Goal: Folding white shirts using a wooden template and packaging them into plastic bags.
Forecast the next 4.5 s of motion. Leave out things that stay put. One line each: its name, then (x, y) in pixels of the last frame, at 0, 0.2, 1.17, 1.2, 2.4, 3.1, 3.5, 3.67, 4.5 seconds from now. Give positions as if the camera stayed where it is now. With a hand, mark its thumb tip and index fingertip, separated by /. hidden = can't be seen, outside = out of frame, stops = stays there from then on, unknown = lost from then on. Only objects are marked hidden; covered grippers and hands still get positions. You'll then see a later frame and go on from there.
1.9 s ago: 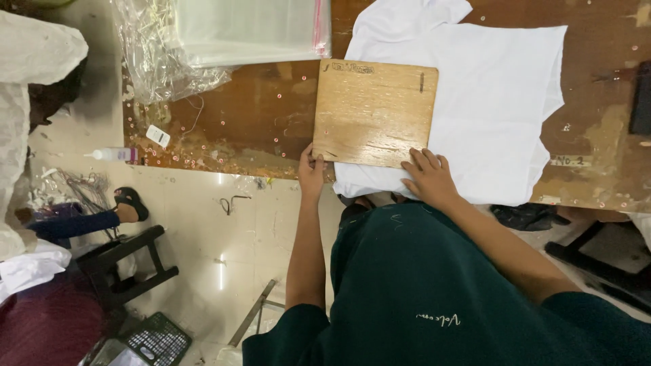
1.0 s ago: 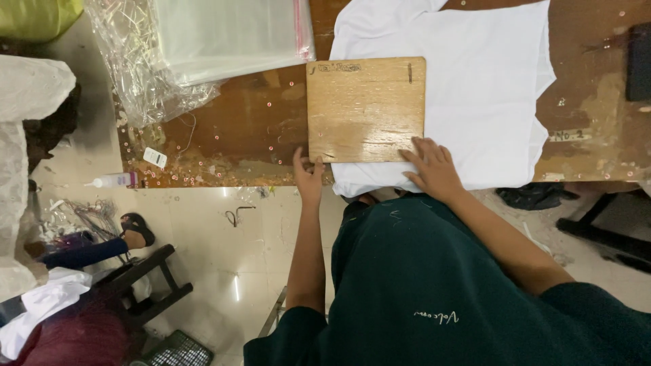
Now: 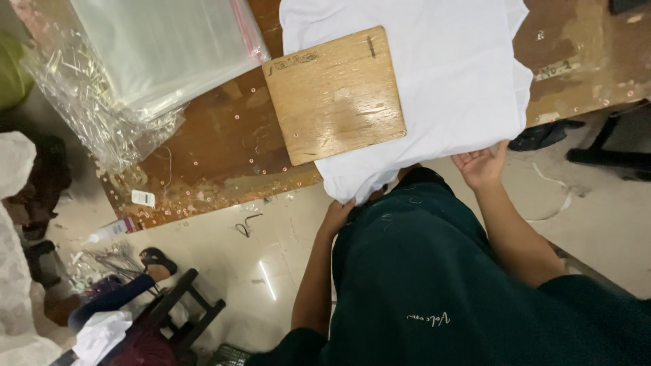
white shirt: (417, 76) (424, 79) (438, 49) (438, 48) (472, 44) (453, 34) (476, 23) (452, 35) (449, 41)
left hand: (357, 198)/(351, 194) (363, 190)/(360, 194) (376, 153)/(369, 128) stops
right hand: (510, 141)/(477, 136) (506, 132)/(494, 129) (415, 151)/(411, 124) (432, 141)/(428, 117) (423, 141)/(433, 111) (521, 114)/(543, 101) (455, 119)/(455, 108) (538, 102)/(557, 89) (577, 82)/(595, 76)

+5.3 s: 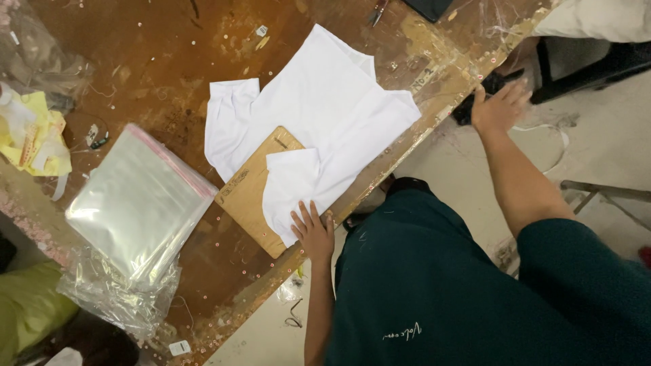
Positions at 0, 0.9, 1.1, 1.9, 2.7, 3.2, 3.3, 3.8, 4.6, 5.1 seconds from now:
left hand: (330, 218)/(311, 203) (330, 219)/(311, 203) (330, 219)/(312, 203) (331, 217)/(312, 202) (332, 218)/(313, 202) (331, 216)/(312, 201) (332, 215)/(313, 200) (329, 208)/(311, 193) (213, 117)/(197, 121) (233, 166)/(228, 158)
right hand: (472, 90)/(507, 80) (356, 199)/(346, 172) (410, 133)/(411, 103) (430, 110)/(442, 86) (392, 147)/(387, 127) (408, 119)/(414, 91) (385, 144)/(381, 116) (385, 121)/(380, 97) (306, 51)/(299, 39) (336, 65)/(330, 63)

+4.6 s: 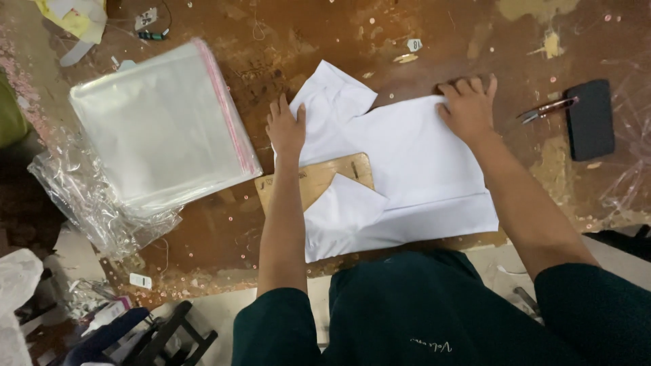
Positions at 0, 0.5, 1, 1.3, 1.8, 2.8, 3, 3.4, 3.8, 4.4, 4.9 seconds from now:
white shirt: (392, 173) (393, 198) (391, 210) (391, 211) (387, 213) (387, 210) (391, 203) (383, 207) (392, 205) (391, 201) (385, 197)
left hand: (303, 107)/(282, 97) (306, 194)/(305, 183) (319, 240)/(325, 238) (320, 244)/(328, 242) (332, 202)/(314, 182) (334, 205)/(318, 187) (389, 214)/(377, 196) (485, 243)/(482, 222) (496, 240)/(486, 225) (488, 238)/(483, 224) (482, 231)/(485, 217)
right hand: (441, 107)/(443, 90) (463, 149)/(460, 146) (475, 181)/(472, 178) (463, 187)/(461, 181) (385, 194)/(382, 170) (437, 185)/(452, 154) (442, 181)/(457, 152) (472, 166)/(471, 146) (480, 139)/(481, 135) (479, 141)/(479, 135) (470, 142)/(473, 134)

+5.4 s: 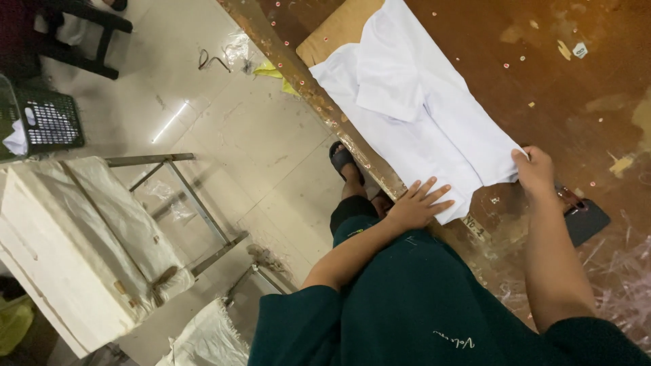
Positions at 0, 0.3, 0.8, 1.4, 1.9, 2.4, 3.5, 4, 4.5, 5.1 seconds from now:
wooden template board: (336, 33) (336, 33) (336, 33) (336, 33) (336, 33) (336, 33) (353, 14) (434, 126) (414, 148) (415, 144)
white shirt: (417, 114) (418, 115) (419, 116) (419, 115) (421, 112) (390, 62) (377, 59) (421, 59) (414, 89) (446, 90)
left hand: (434, 210)/(452, 201) (432, 210)/(451, 202) (434, 210)/(452, 201) (436, 211)/(453, 202) (440, 208)/(455, 194) (347, 92)/(361, 92) (311, 49)/(303, 53) (353, 120)/(359, 113) (369, 123)/(363, 115) (392, 95)/(388, 85)
right hand: (517, 152)/(516, 160) (517, 153)/(514, 159) (517, 153)/(516, 159) (517, 152)/(515, 159) (524, 142)/(521, 135) outside/(457, 13) (410, 27)/(421, 21) (491, 55)/(488, 49) (467, 114)/(473, 113) (485, 137)/(491, 138)

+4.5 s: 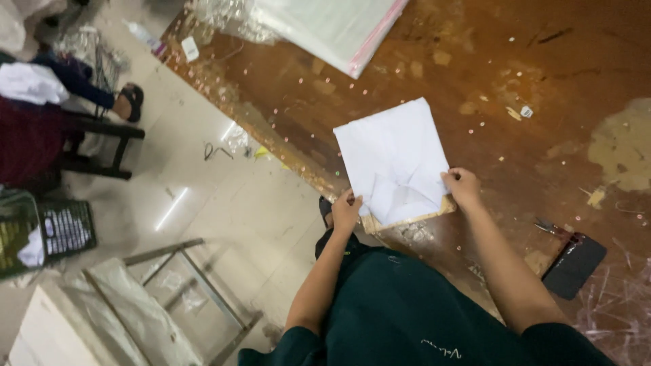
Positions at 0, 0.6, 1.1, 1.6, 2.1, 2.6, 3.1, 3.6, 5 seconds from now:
wooden template board: (405, 211) (405, 208) (404, 206) (420, 216) (457, 286) (540, 188) (548, 160) stops
white shirt: (393, 163) (420, 160) (432, 151) (432, 152) (434, 150) (418, 164) (417, 171) (409, 168) (418, 174)
left hand: (361, 197)/(354, 191) (376, 171)/(371, 163) (398, 123)/(409, 115) (423, 137)/(433, 126) (427, 174)/(438, 163) (405, 194)/(412, 191) (400, 196)/(409, 197) (372, 172)/(362, 154) (388, 179)/(376, 153)
right hand: (443, 176)/(448, 174) (463, 193)/(469, 193) (415, 227)/(410, 224) (415, 234)/(409, 240) (457, 335)/(455, 333) (532, 237)/(533, 234) (502, 211)/(501, 211) (435, 195)/(442, 200) (432, 206)/(446, 201)

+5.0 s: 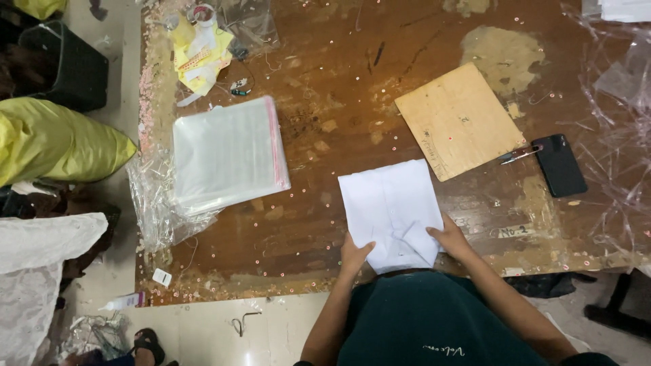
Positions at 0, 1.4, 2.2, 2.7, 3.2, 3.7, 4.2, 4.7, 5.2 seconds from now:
white shirt: (392, 215) (406, 210) (404, 201) (408, 204) (427, 211) (442, 222) (472, 233) (421, 245) (408, 218)
clear plastic bag: hidden hidden (226, 147) (228, 149) (334, 212) (348, 221) (347, 207) (352, 202) (373, 194)
left hand: (375, 240)/(350, 227) (347, 201)/(346, 197) (275, 175)/(271, 174) (276, 177)/(279, 178) (382, 253)/(378, 250) (399, 261)/(392, 251) (409, 230)/(404, 212) (384, 221)/(398, 214) (437, 248)/(445, 235)
right hand: (425, 228)/(430, 213) (405, 218)/(412, 222) (402, 211)/(413, 215) (406, 213)/(417, 216) (428, 226)/(442, 227) (446, 235)/(458, 238) (476, 257)/(485, 253) (445, 268)/(446, 261) (434, 250)/(440, 243)

